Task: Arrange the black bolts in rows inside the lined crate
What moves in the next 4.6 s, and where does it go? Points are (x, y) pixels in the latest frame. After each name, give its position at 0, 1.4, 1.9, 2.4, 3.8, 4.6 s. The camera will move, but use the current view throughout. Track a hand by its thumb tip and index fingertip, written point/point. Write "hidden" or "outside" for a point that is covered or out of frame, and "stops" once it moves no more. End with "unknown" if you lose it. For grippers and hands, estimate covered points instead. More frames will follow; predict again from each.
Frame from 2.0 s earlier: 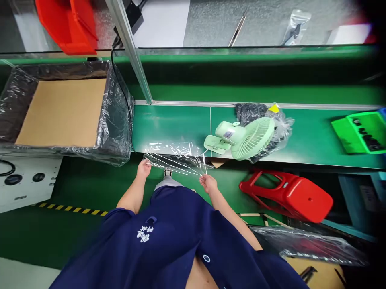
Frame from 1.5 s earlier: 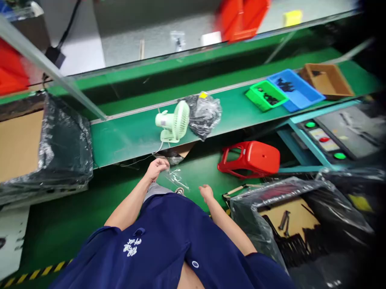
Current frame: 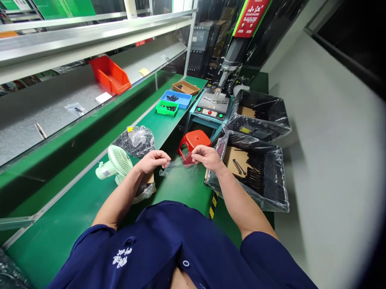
clear plastic film: (179, 167) (200, 171) (209, 180) (217, 186) (220, 163) (222, 151)
left hand: (167, 161)/(170, 160) (188, 167)/(189, 166) (200, 164)/(200, 161) (209, 169)/(213, 165) (220, 138)/(215, 138) (217, 113)/(208, 118)
right hand: (191, 155)/(193, 155) (214, 171)/(215, 172) (223, 186)/(223, 189) (228, 183)/(228, 184) (255, 156)/(256, 158) (259, 136)/(259, 139)

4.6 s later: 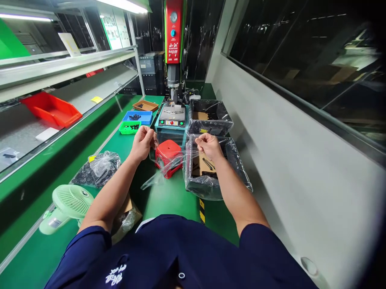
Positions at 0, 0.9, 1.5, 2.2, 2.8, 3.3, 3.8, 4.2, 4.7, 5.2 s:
clear plastic film: (173, 161) (165, 128) (176, 105) (199, 104) (202, 112) (201, 115) (198, 119) (194, 129) (190, 129) (201, 122)
left hand: (154, 130)/(150, 134) (150, 110)/(147, 112) (160, 97)/(160, 95) (183, 101)/(200, 96) (199, 107)/(200, 111) (197, 105)/(195, 109) (188, 106)/(195, 115) (188, 120)/(193, 120) (181, 125)/(186, 124) (195, 110)/(196, 108)
right hand: (196, 139)/(200, 142) (182, 114)/(189, 119) (193, 104)/(199, 110) (221, 95)/(226, 105) (226, 119)/(215, 117) (216, 123)/(214, 127) (214, 125)/(213, 128) (211, 132)/(211, 134) (202, 136)/(205, 138) (220, 118)/(221, 120)

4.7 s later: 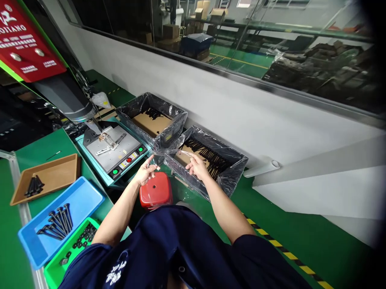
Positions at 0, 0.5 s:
clear plastic film: (168, 159) (167, 140)
left hand: (157, 166)/(153, 156) (153, 134)/(144, 128)
right hand: (190, 157)/(188, 153) (180, 122)/(179, 122)

